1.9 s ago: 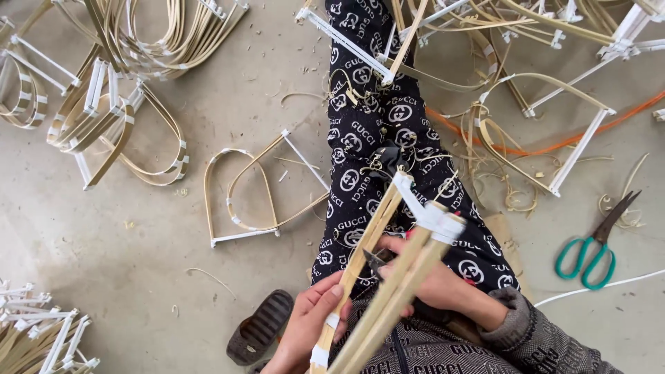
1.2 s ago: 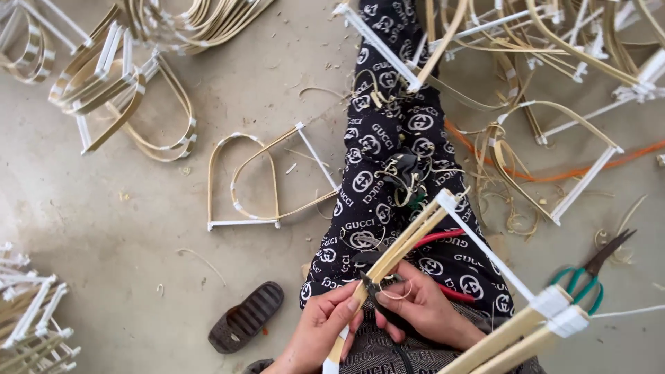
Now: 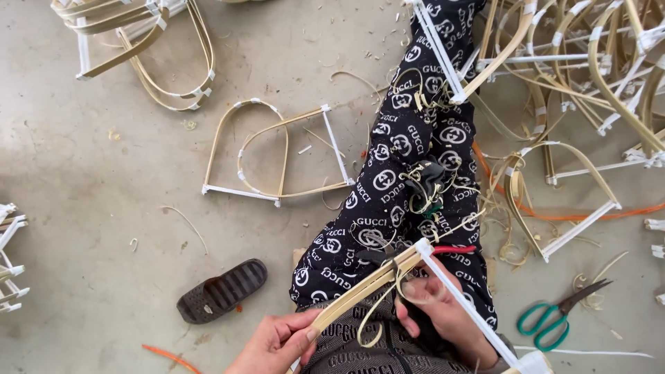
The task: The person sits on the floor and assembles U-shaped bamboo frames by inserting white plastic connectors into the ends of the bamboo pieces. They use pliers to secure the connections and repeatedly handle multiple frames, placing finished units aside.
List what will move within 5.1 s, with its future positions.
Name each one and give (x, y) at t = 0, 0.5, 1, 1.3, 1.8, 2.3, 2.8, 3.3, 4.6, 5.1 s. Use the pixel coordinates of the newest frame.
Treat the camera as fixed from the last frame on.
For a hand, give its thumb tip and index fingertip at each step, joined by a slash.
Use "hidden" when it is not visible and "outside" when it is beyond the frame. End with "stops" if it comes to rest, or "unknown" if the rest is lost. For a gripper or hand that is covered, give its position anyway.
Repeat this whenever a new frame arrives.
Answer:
U-shaped bamboo frame bundle with white crossbars: (395, 296) (392, 300) (345, 223) (348, 203) (313, 111) (372, 235) (389, 220) (461, 242) (466, 270) (468, 270)
knife with dark blade and wooden handle: (424, 322) (429, 298) (451, 229) (474, 209) (473, 303) (468, 274) (472, 280) (441, 335) (457, 316) (463, 316)
left hand: (311, 333)/(326, 313) (305, 322)/(321, 308) (347, 282)/(366, 275) (360, 271)/(383, 268) (319, 192)/(316, 172) (346, 223)/(368, 219) (356, 244)/(370, 232) (375, 232)/(394, 224) (355, 268)/(373, 267) (358, 269)/(375, 268)
right hand: (407, 285)/(399, 265) (408, 290)/(416, 258) (432, 232)/(431, 194) (456, 200)/(455, 165) (430, 248)/(425, 206) (456, 206)/(424, 200) (452, 245)/(437, 230) (402, 283)/(386, 252) (437, 273)/(425, 244) (444, 265)/(430, 242)

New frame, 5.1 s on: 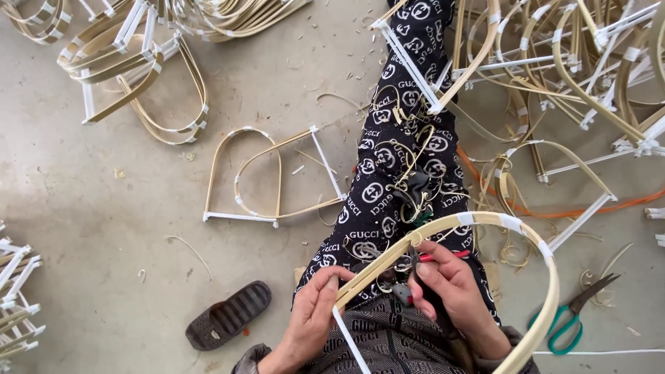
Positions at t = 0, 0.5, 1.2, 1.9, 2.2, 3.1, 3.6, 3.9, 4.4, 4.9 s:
U-shaped bamboo frame bundle with white crossbars: (442, 270) (473, 267) (454, 275) (467, 273) (435, 284) (371, 300) (348, 310) (341, 303) (350, 290) (292, 234)
knife with dark blade and wooden handle: (443, 317) (419, 345) (434, 332) (418, 340) (419, 334) (409, 333) (400, 338) (408, 319) (441, 340) (436, 318)
left hand: (336, 277)/(354, 276) (358, 268)/(376, 260) (336, 288)/(353, 286) (360, 281)/(372, 282) (340, 297)/(353, 299) (349, 299)/(366, 294) (316, 329)/(330, 322) (323, 309)/(334, 291) (356, 278)/(369, 265) (351, 249)/(362, 244)
right hand: (421, 267)/(408, 246) (388, 301)/(378, 264) (404, 293)/(390, 269) (387, 296)/(379, 264) (392, 289)/(380, 276) (369, 302)/(359, 278) (375, 305)/(359, 288) (376, 310)/(378, 271) (385, 289)/(370, 266) (380, 262)/(370, 232)

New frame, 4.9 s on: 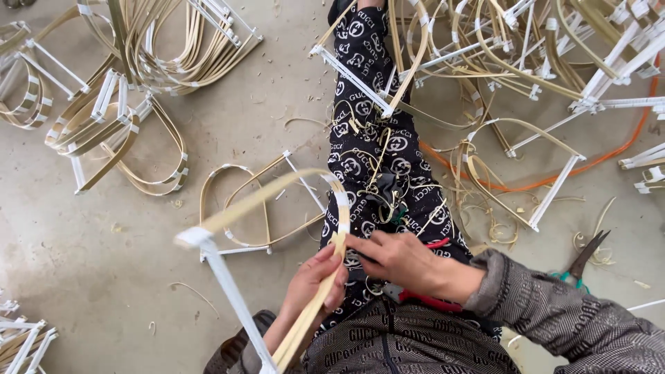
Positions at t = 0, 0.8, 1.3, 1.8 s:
U-shaped bamboo frame bundle with white crossbars: (275, 255) (336, 243) (380, 256) (358, 259)
knife with dark blade and wooden handle: (424, 305) (406, 271) (441, 269) (431, 315)
left hand: (334, 257)/(345, 249) (319, 222)/(317, 209) (326, 256)/(339, 244) (344, 256)/(358, 247)
right hand: (363, 263)/(346, 236) (366, 212)/(344, 200) (402, 222)/(387, 197) (367, 267)/(351, 244)

